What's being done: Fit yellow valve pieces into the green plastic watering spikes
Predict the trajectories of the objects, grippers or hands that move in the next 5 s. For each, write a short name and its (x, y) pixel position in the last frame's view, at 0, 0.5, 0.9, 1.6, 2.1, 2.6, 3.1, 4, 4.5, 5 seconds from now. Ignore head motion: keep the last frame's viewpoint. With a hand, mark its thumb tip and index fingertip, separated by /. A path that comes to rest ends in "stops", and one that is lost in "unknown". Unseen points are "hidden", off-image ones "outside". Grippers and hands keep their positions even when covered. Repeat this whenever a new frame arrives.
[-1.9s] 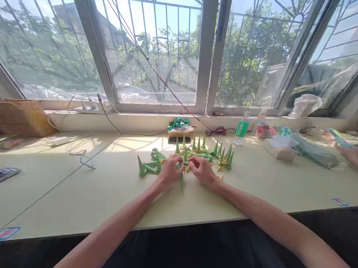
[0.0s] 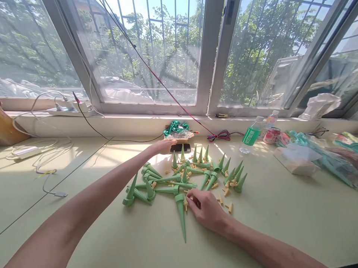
green plastic watering spike: (181, 214) (181, 214) (181, 214) (181, 214) (181, 214) (181, 214) (181, 214) (183, 222) (184, 220) (183, 211)
green plastic watering spike: (130, 194) (127, 209) stops
small yellow valve piece: (187, 197) (188, 197) (189, 197) (189, 198) (189, 198) (189, 198) (189, 198) (189, 194) (188, 191) (189, 186)
left hand: (169, 150)/(177, 144) (172, 152)/(172, 145) (175, 154)/(173, 144) (175, 155)/(174, 145) (175, 154)/(173, 145) (173, 152)/(173, 144) (167, 146)/(167, 148) (186, 193)/(182, 199) (186, 195)/(183, 200) (186, 190)/(183, 191)
right hand: (189, 199)/(188, 203) (189, 200)/(188, 205) (189, 200)/(188, 206) (190, 202)/(189, 207) (190, 201)/(190, 207) (190, 201)/(189, 207) (190, 201)/(190, 207) (192, 199)/(194, 205) (191, 191)/(192, 196) (191, 185)/(191, 188)

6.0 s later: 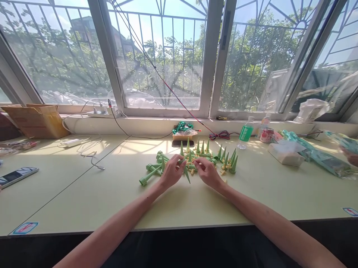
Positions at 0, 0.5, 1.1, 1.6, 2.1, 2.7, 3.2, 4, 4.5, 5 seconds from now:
left hand: (186, 161)/(185, 163) (187, 162)/(185, 164) (190, 167)/(188, 166) (191, 166)/(187, 164) (193, 172)/(189, 166) stops
right hand: (195, 162)/(192, 165) (196, 161)/(193, 163) (192, 166)/(192, 166) (191, 166)/(191, 167) (192, 164)/(197, 175) (192, 166)/(193, 169) (192, 165)/(193, 166) (190, 167)/(192, 168) (191, 166)/(192, 171) (192, 167)/(194, 173)

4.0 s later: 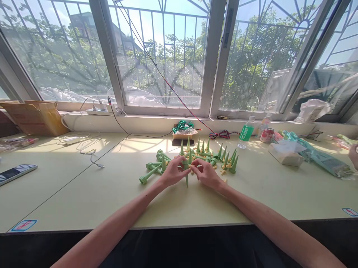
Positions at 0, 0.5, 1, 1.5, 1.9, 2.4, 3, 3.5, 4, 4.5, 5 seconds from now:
right hand: (191, 166)/(192, 167) (191, 165)/(192, 170) (192, 165)/(194, 172) (191, 167)/(193, 168) (191, 167)/(194, 170) (192, 164)/(197, 173) (192, 166)/(197, 174) (192, 165)/(197, 175) (191, 166)/(195, 173) (192, 166)/(198, 174) (192, 164)/(199, 175)

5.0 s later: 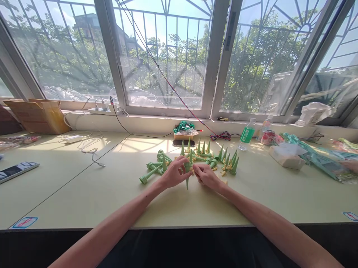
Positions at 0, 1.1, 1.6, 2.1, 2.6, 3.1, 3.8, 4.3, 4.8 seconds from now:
green plastic watering spike: (187, 175) (189, 176) (190, 174) (192, 168) (190, 162) (166, 140) (172, 149) stops
left hand: (193, 173)/(191, 166) (193, 174)/(192, 166) (193, 169)/(193, 162) (192, 172)/(195, 169) (193, 171)/(189, 174) (171, 144)/(167, 145) (178, 154)/(173, 152) (167, 147)/(164, 148) (163, 153)/(164, 153)

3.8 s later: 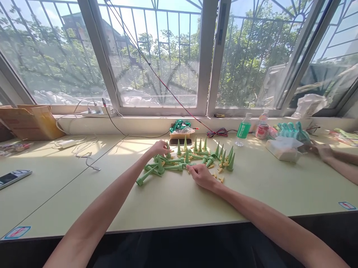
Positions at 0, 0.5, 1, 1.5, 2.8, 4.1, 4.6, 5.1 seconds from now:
green plastic watering spike: hidden (158, 157) (158, 157) (157, 158) (178, 168) (174, 167) (173, 168) (181, 178)
left hand: (175, 153)/(170, 152) (163, 148)/(160, 148) (160, 154)/(160, 153) (160, 157)/(161, 156) (183, 170)/(175, 176) (178, 169)/(172, 175) (177, 169)/(173, 174) (184, 181)/(175, 186)
right hand: (187, 166)/(198, 173) (187, 167)/(199, 174) (187, 168)/(198, 175) (187, 169)/(198, 175) (189, 168)/(192, 171) (187, 175)/(181, 165) (188, 172)/(182, 167) (177, 157)/(174, 160)

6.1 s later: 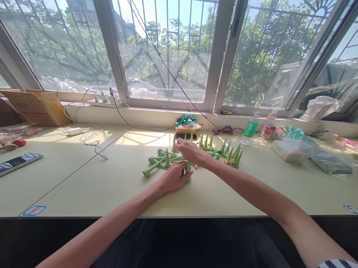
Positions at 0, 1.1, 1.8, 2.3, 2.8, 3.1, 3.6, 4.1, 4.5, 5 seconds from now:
green plastic watering spike: (188, 168) (184, 163) stops
left hand: (191, 172)/(188, 174) (183, 155)/(184, 162) (183, 155)/(182, 163) (185, 157)/(183, 165) (184, 157)/(184, 164) (184, 157)/(184, 163) (185, 158)/(184, 165) (186, 160)/(184, 166) (186, 159)/(184, 166) (185, 156)/(184, 163)
right hand: (182, 148)/(179, 152) (192, 158)/(189, 159) (191, 160)/(188, 160) (191, 159)/(189, 161) (190, 161)/(190, 163) (190, 161)/(188, 162) (188, 163)/(187, 166) (190, 164)/(192, 172) (189, 161)/(192, 172) (187, 165)/(193, 171)

